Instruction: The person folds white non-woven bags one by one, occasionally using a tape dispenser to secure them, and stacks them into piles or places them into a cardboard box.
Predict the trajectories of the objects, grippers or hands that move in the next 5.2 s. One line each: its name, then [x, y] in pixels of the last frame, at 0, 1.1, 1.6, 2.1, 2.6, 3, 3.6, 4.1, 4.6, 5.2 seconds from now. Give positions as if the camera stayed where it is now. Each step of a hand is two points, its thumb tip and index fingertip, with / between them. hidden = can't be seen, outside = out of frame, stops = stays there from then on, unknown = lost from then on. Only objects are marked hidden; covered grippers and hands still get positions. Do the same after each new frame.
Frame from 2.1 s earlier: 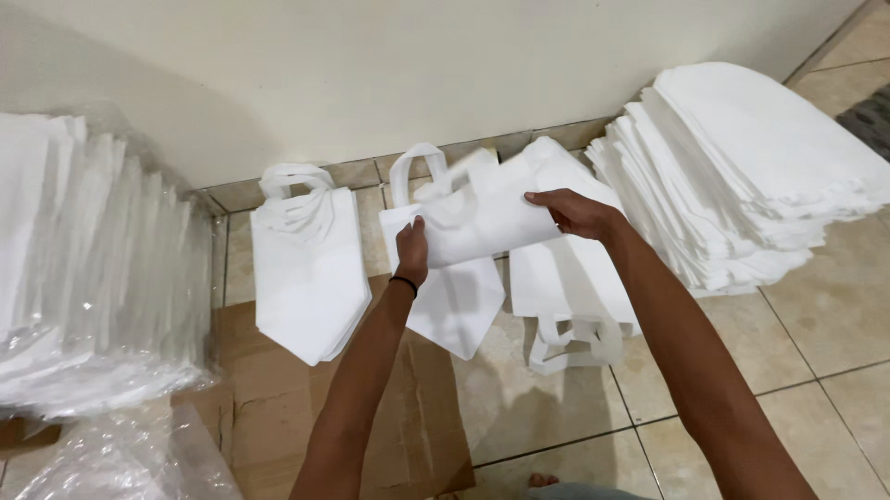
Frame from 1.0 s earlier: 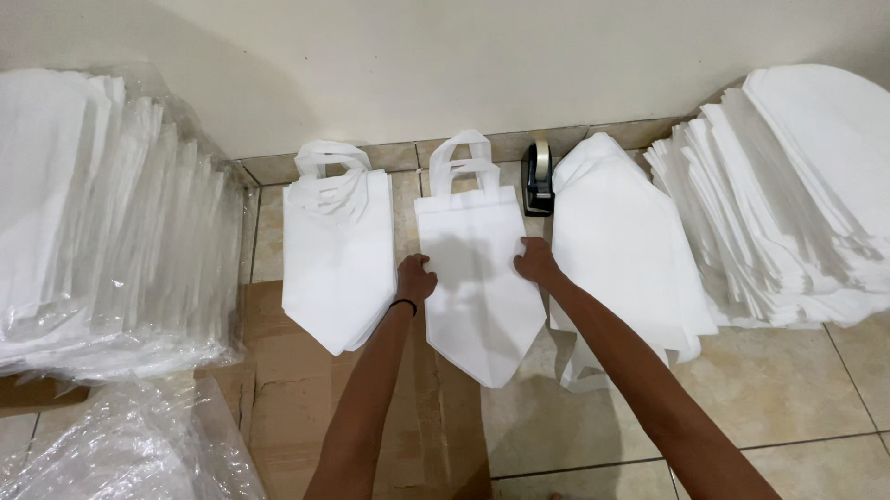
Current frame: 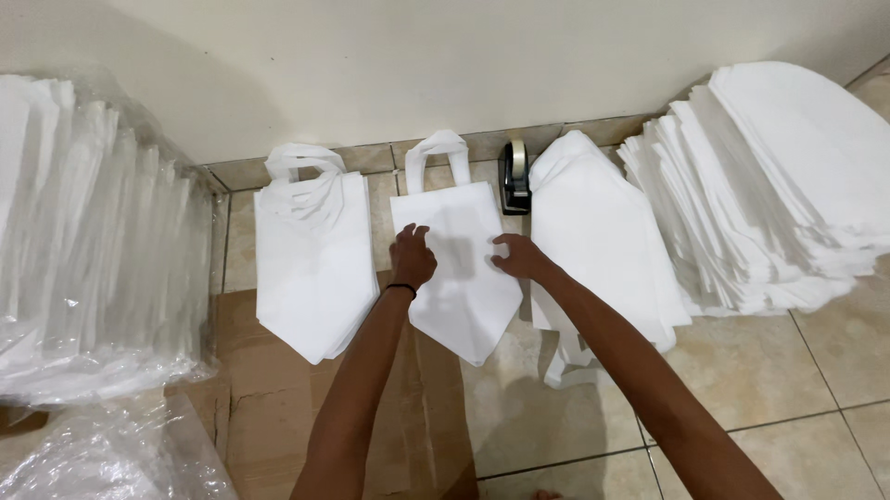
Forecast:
white non-woven bag: [458, 267] [511, 386] [511, 386] [511, 386] hidden hidden hidden hidden hidden hidden
white non-woven bag: [595, 243] [607, 266] [579, 256] [478, 243] [472, 278] [470, 289] [455, 269] [458, 265] [452, 253] [452, 253]
left hand: [424, 252]/[426, 230] [566, 337]/[570, 322] [511, 224]/[509, 229] [407, 214]/[403, 223] [409, 254]/[404, 253] [415, 268]/[406, 259] [399, 249]/[398, 248] [399, 248]/[399, 238] [484, 253]/[496, 239] [575, 320]/[596, 305]
right hand: [490, 257]/[492, 240] [666, 363]/[645, 300] [634, 240]/[614, 262] [531, 213]/[528, 213] [493, 240]/[505, 231] [500, 249]/[510, 229] [499, 238]/[503, 221] [492, 237]/[503, 218] [535, 246]/[529, 238] [641, 314]/[633, 269]

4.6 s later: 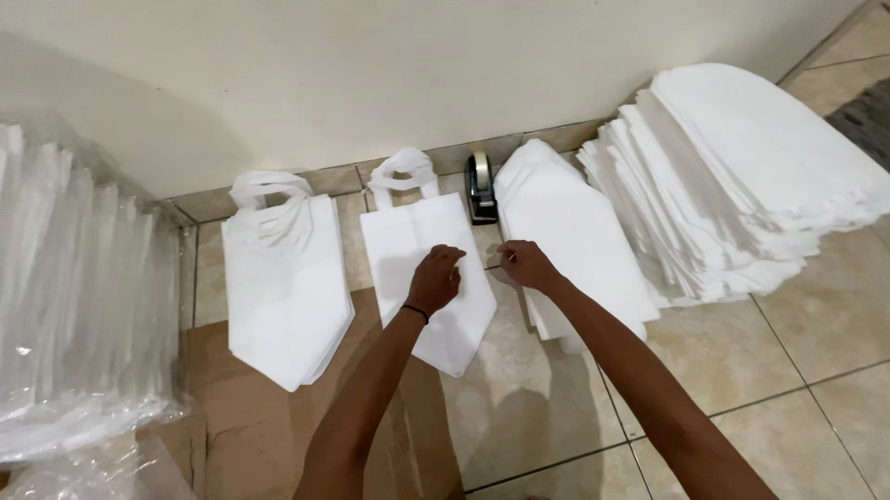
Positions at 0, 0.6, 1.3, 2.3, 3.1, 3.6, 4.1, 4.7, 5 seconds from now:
white non-woven bag: [573, 243] [573, 243] [567, 258] [572, 252] [427, 289] [425, 288] [424, 275] [434, 272] [423, 273]
left hand: [454, 270]/[464, 255] [548, 328]/[568, 311] [502, 230]/[498, 244] [519, 239]/[516, 227] [371, 267]/[352, 250] [363, 262]/[351, 254] [379, 267]/[369, 253] [393, 271]/[382, 247] [465, 292]/[477, 261]
right hand: [503, 259]/[498, 251] [614, 316]/[603, 272] [618, 205]/[598, 226] [625, 221]/[622, 222] [457, 246]/[460, 240] [455, 241]/[466, 234] [456, 231]/[460, 219] [514, 238]/[509, 229] [593, 263]/[575, 243]

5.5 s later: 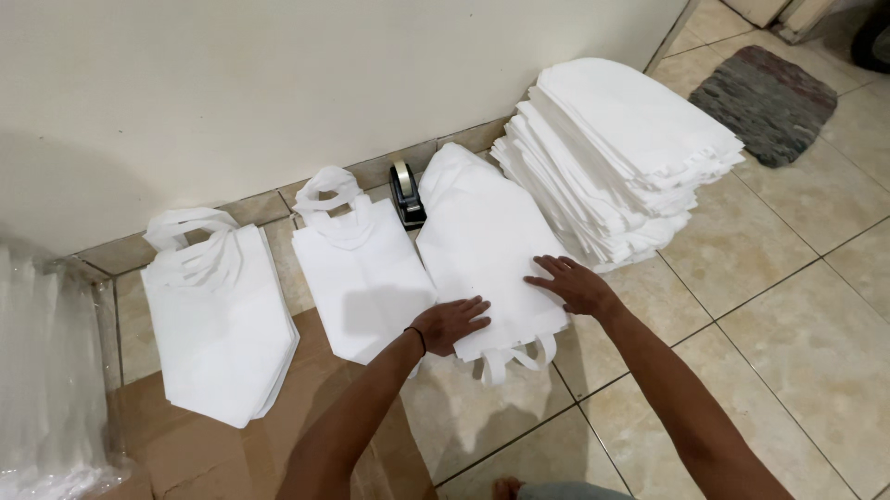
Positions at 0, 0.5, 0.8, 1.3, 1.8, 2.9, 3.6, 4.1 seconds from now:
white non-woven bag: [489, 257] [500, 237] [454, 227] [408, 306] [396, 311] [380, 310] [371, 297] [368, 294]
left hand: [449, 349]/[487, 320] [455, 229]/[457, 255] [406, 244]/[405, 249] [347, 297]/[347, 296] [326, 290]/[311, 289] [297, 271]/[302, 265] [299, 263]/[290, 262] [315, 287]/[297, 277]
right hand: [570, 308]/[530, 280] [558, 219]/[557, 229] [502, 202]/[506, 207] [438, 250]/[438, 249] [420, 255]/[421, 247] [382, 260]/[382, 246] [376, 270]/[382, 230] [415, 311]/[389, 251]

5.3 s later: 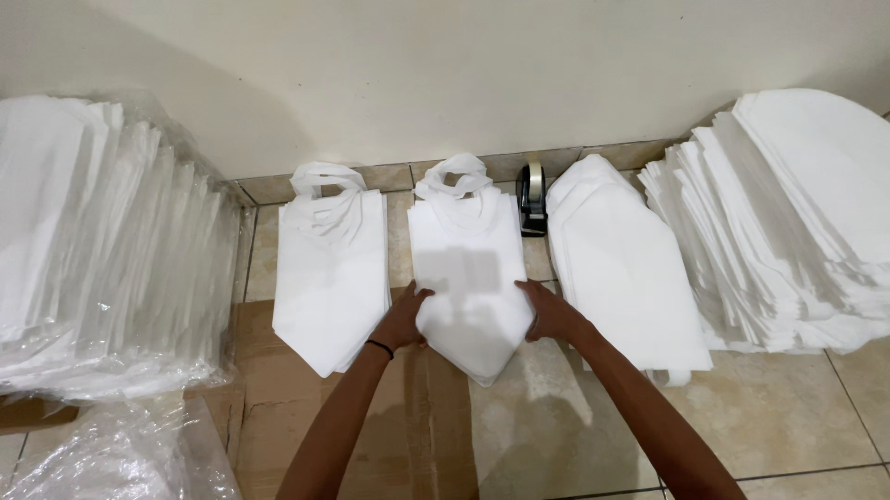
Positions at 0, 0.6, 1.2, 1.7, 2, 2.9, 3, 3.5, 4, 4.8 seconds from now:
white non-woven bag: [626, 275] [626, 275] [626, 275] [626, 275] [626, 275] [632, 278] [632, 280] [640, 288] [575, 295] [476, 375]
left hand: [425, 345]/[435, 294] [431, 338]/[424, 287] [429, 339]/[423, 299] [534, 323]/[540, 294] [576, 354]/[596, 342] [597, 327]/[601, 321] [599, 330]/[600, 324] [594, 347]/[625, 310] [507, 253]/[508, 241] [429, 312]/[419, 306]
right hand: [526, 342]/[515, 281] [524, 350]/[519, 297] [524, 351]/[522, 305] [581, 295]/[585, 282] [677, 348]/[711, 328] [726, 314]/[736, 305] [725, 315]/[728, 316] [734, 286]/[715, 274] [647, 209]/[646, 217] [486, 210]/[510, 217]

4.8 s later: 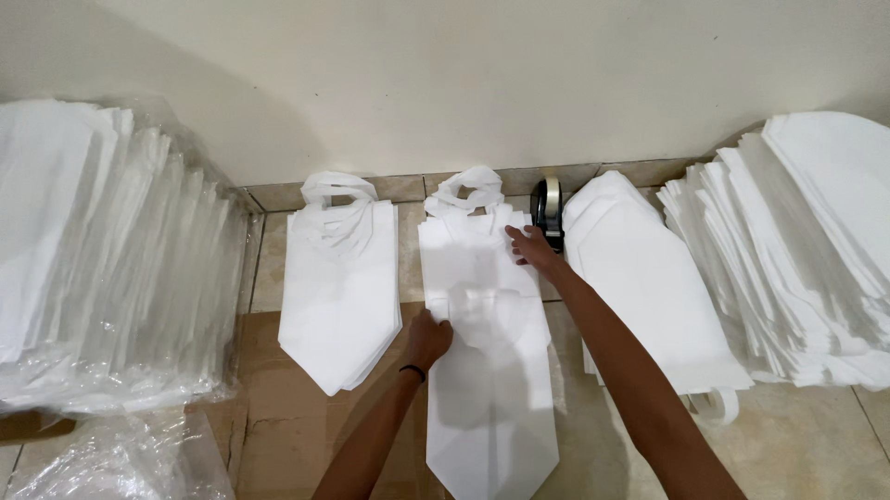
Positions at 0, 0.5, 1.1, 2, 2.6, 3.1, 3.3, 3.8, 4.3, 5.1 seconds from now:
white non-woven bag: [489, 389] [486, 346] [489, 297] [484, 297] [485, 296] [486, 292] [485, 292] [487, 296] stops
left hand: [445, 325]/[433, 318] [441, 278]/[434, 276] [431, 231]/[435, 232] [436, 242]/[436, 226] [436, 244]/[436, 228] [440, 241]/[439, 225] [439, 242]/[438, 224] [461, 240]/[460, 232] [464, 243]/[466, 223] [464, 248]/[465, 230]
right hand: [504, 224]/[527, 230] [499, 202]/[495, 206] [498, 236]/[505, 237] [478, 183]/[472, 179] [487, 193]/[489, 188] [479, 201]/[477, 199] [474, 213]/[472, 212] [476, 205]/[473, 207] [470, 215]/[474, 198] [479, 245]/[470, 237]

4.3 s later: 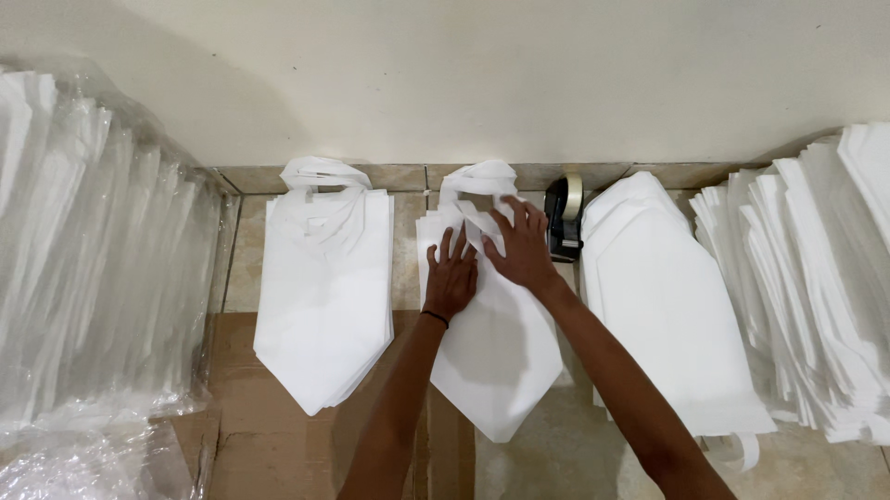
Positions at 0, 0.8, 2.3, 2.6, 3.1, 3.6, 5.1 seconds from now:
left hand: [473, 263]/[477, 239] [473, 269]/[475, 248] [428, 383]/[443, 324] [425, 399]/[447, 334] [421, 410]/[449, 345] [418, 406]/[444, 341] [341, 257]/[325, 211]
right hand: [485, 236]/[490, 215] [489, 261]/[479, 250] [551, 398]/[543, 329] [547, 405]/[543, 336] [543, 406]/[540, 341] [548, 410]/[550, 339] [366, 216]/[374, 173]

